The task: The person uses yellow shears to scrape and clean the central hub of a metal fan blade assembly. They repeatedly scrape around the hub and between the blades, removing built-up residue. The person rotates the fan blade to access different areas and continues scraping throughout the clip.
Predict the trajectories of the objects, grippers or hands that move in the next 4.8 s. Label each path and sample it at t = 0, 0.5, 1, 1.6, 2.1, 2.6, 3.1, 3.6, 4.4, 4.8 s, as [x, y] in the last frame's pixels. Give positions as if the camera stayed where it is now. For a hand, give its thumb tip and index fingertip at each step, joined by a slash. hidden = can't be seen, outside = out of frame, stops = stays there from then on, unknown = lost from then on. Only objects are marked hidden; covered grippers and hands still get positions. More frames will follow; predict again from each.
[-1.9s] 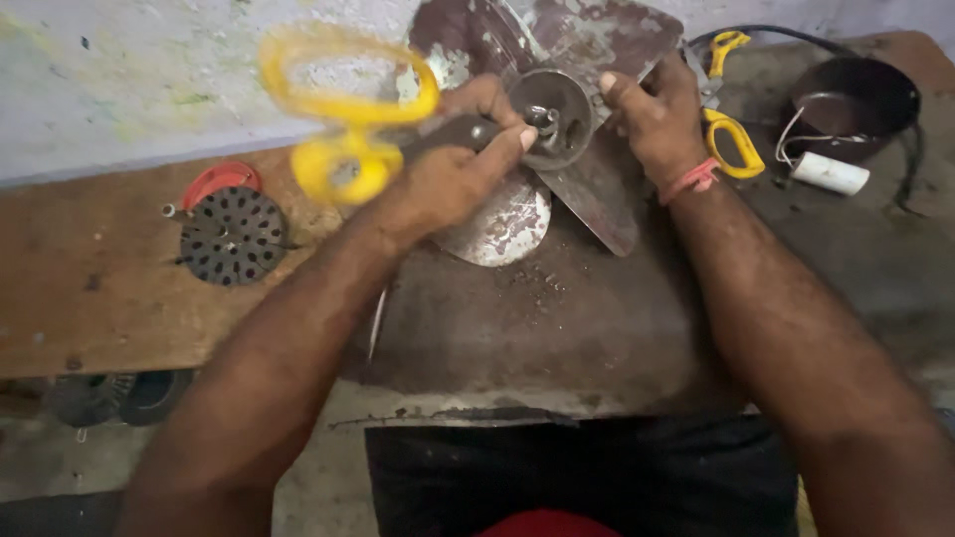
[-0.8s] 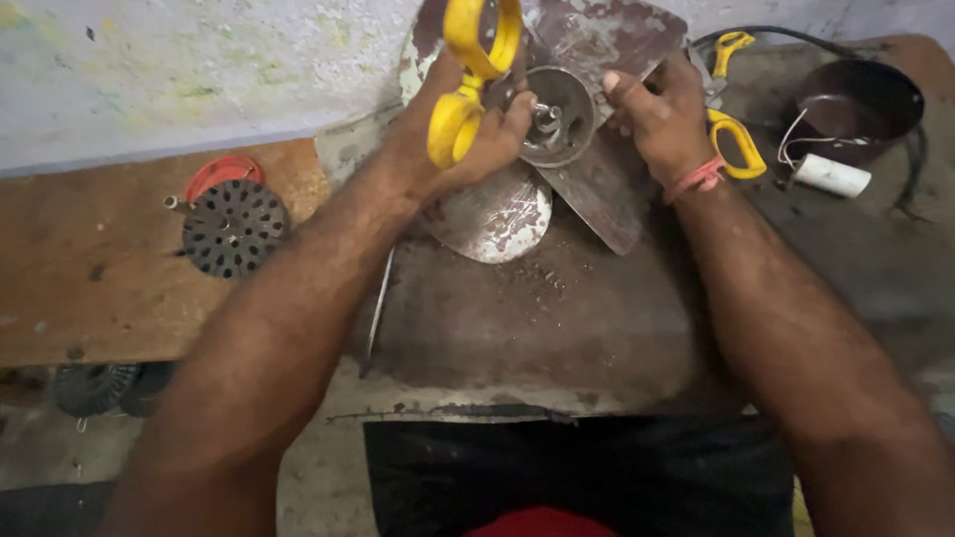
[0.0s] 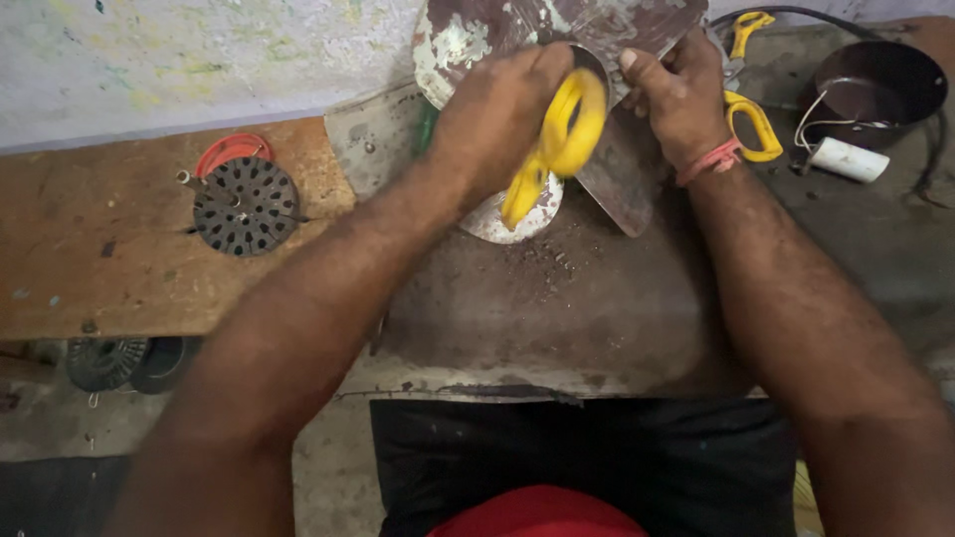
large yellow-handled shears: [555, 131] [535, 136] [519, 98] [528, 66] [535, 66] [386, 78] [601, 99] [749, 117] [704, 72] [675, 125]
left hand: [547, 90]/[546, 83] [543, 77]/[535, 108] [543, 99]/[538, 65] [563, 73]/[549, 63] [552, 77]/[543, 72] [505, 20]/[486, 39] [643, 110]/[590, 75] [531, 86]/[493, 77] [528, 91]/[518, 100] [543, 90]/[524, 99]
right hand: [625, 55]/[632, 34] [622, 58]/[629, 37] [618, 59]/[626, 35] [622, 63]/[630, 39] [619, 59]/[630, 31] [679, 8]/[676, 25] [589, 136]/[608, 100] [648, 86]/[652, 66] [592, 93]/[582, 105] [568, 133]/[574, 121]

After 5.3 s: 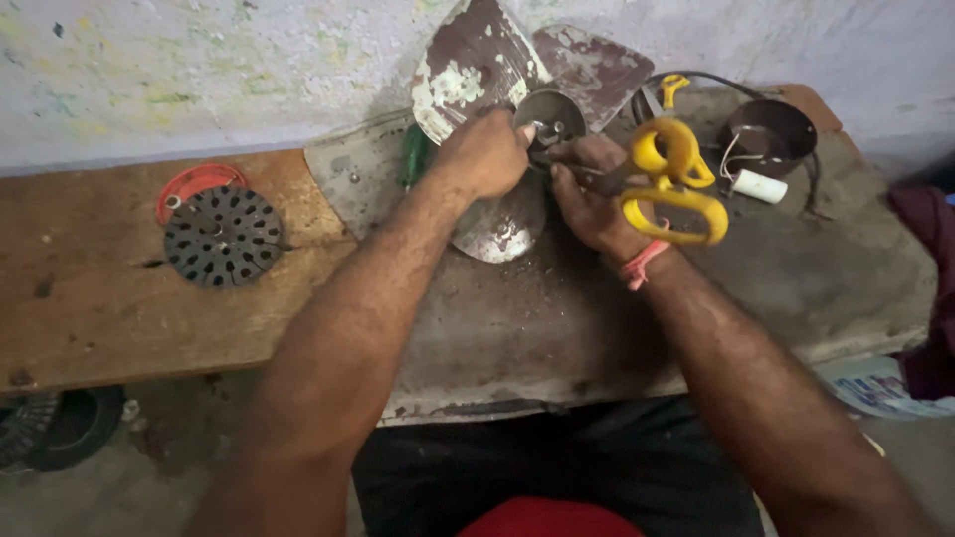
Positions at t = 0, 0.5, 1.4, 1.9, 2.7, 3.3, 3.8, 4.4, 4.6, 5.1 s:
large yellow-handled shears: [645, 176] [618, 178] [638, 205] [649, 195] [648, 170] [654, 133] [642, 150] [657, 126] [662, 148] [674, 132]
right hand: [560, 175]/[556, 160] [563, 174]/[562, 161] [548, 170]/[550, 159] [557, 164]/[558, 153] [558, 159]/[564, 155] [569, 161]/[573, 159] [572, 161]/[579, 153] [569, 152]/[577, 144] [564, 150]/[571, 142] [573, 149]/[577, 140]

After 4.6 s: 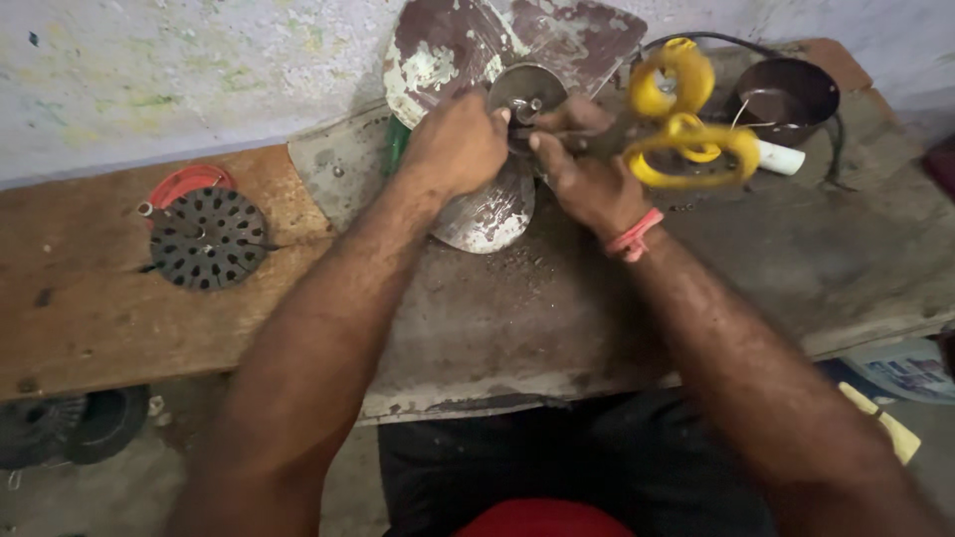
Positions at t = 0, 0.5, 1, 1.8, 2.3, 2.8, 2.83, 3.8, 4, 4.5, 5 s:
large yellow-handled shears: [645, 128] [658, 109] [650, 111] [646, 110] [644, 114] [640, 122] [639, 123] [615, 168] [590, 157] [595, 101] [605, 127]
right hand: [536, 136]/[544, 126] [546, 134]/[552, 123] [541, 125]/[548, 119] [535, 124]/[545, 120] [533, 124]/[543, 120] [538, 132]/[549, 130] [540, 136]/[551, 131] [531, 153]/[538, 144] [527, 159]/[520, 137] [536, 142]/[548, 132] [539, 144]/[552, 137]

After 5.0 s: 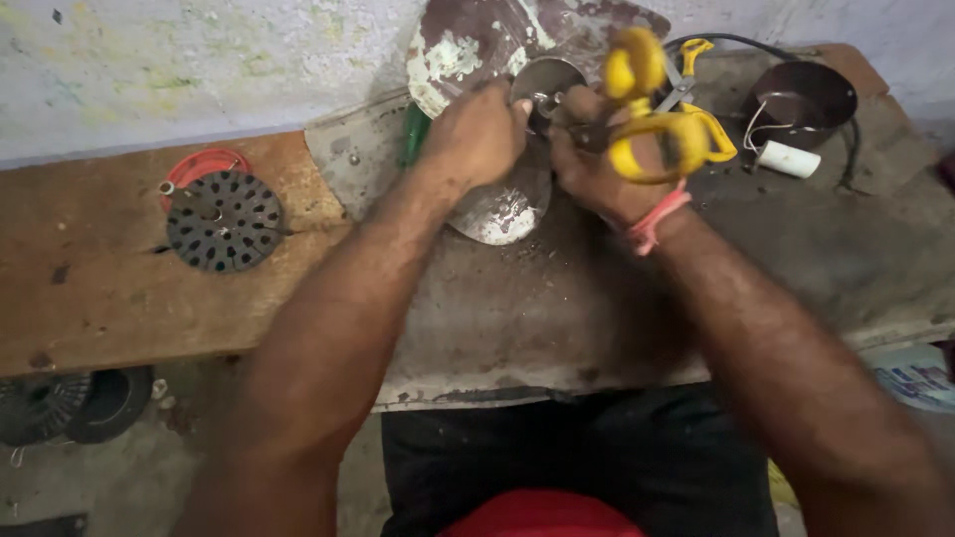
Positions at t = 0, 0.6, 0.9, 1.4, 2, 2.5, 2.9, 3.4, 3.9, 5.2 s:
large yellow-handled shears: [627, 119] [634, 113] [657, 119] [801, 153] [747, 142] [753, 132] [763, 133] [742, 140] [746, 141] [662, 176]
metal fan blade assembly with peeling paint: [546, 98] [548, 101] [552, 93] [545, 104] [534, 105] [537, 11] [532, 38] [522, 101] [518, 99] [526, 100]
left hand: [523, 104]/[505, 98] [529, 99]/[508, 98] [527, 101]/[508, 100] [518, 110]/[504, 103] [513, 84]/[487, 92] [472, 39]/outside [470, 7]/outside [503, 82]/[489, 67] [503, 74]/[490, 56] [515, 111]/[530, 117]
right hand: [560, 135]/[574, 129] [558, 127]/[568, 118] [556, 116]/[570, 105] [764, 87]/[733, 85] [683, 94]/[680, 101] [694, 89]/[682, 98] [693, 89]/[681, 101] [676, 103]/[687, 94] [674, 109]/[688, 94] [614, 215]/[569, 234]

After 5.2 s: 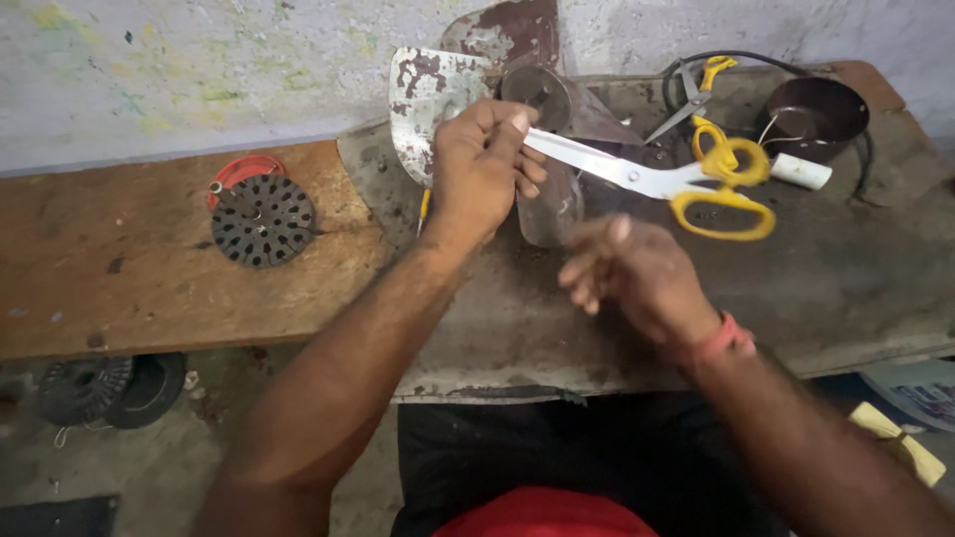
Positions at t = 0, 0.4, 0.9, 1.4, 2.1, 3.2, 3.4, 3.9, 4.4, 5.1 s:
large yellow-handled shears: [664, 179] [656, 229] [747, 203] [736, 227] [717, 219] [626, 214] [637, 201] [632, 199] [656, 204] [627, 220]
metal fan blade assembly with peeling paint: [533, 104] [533, 104] [533, 103] [523, 94] [473, 100] [504, 114] [505, 113] [499, 108] [511, 99] [509, 94]
left hand: [522, 115]/[536, 121] [534, 156]/[545, 145] [468, 83]/[445, 37] [507, 77]/[474, 62] [461, 117]/[463, 136] [502, 178]/[511, 171] [501, 175]/[510, 163] [496, 170]/[506, 159] [475, 147]/[494, 157] [473, 143]/[496, 161]
right hand: [612, 215]/[571, 233] [577, 213]/[576, 181] [637, 185]/[631, 168] [652, 213]/[641, 182] [635, 198]/[626, 172] [555, 241]/[534, 218] [555, 216]/[543, 204] [553, 224]/[552, 216] [563, 184]/[562, 178] [534, 176]/[535, 169]

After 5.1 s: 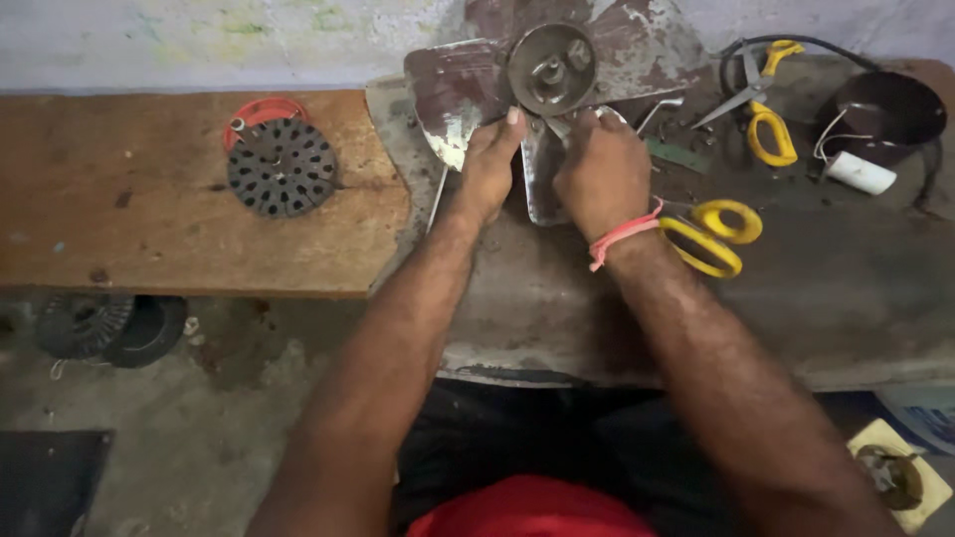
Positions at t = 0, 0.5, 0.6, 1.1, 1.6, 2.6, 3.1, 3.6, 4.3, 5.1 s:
large yellow-handled shears: [657, 206] [660, 210] [667, 222] [653, 228] [649, 229] [652, 199] [678, 186] [666, 168] [696, 192] [663, 216]
metal fan blade assembly with peeling paint: [551, 70] [545, 67] [548, 77] [542, 76] [536, 78] [543, 85] stops
right hand: [568, 154]/[570, 146] [576, 160]/[579, 147] [575, 165]/[576, 141] [575, 158]/[578, 153] [577, 170]/[580, 157] [566, 154]/[566, 145] [580, 162]/[580, 148] [569, 157]/[571, 145] [584, 159]/[596, 136] [571, 163]/[577, 148]

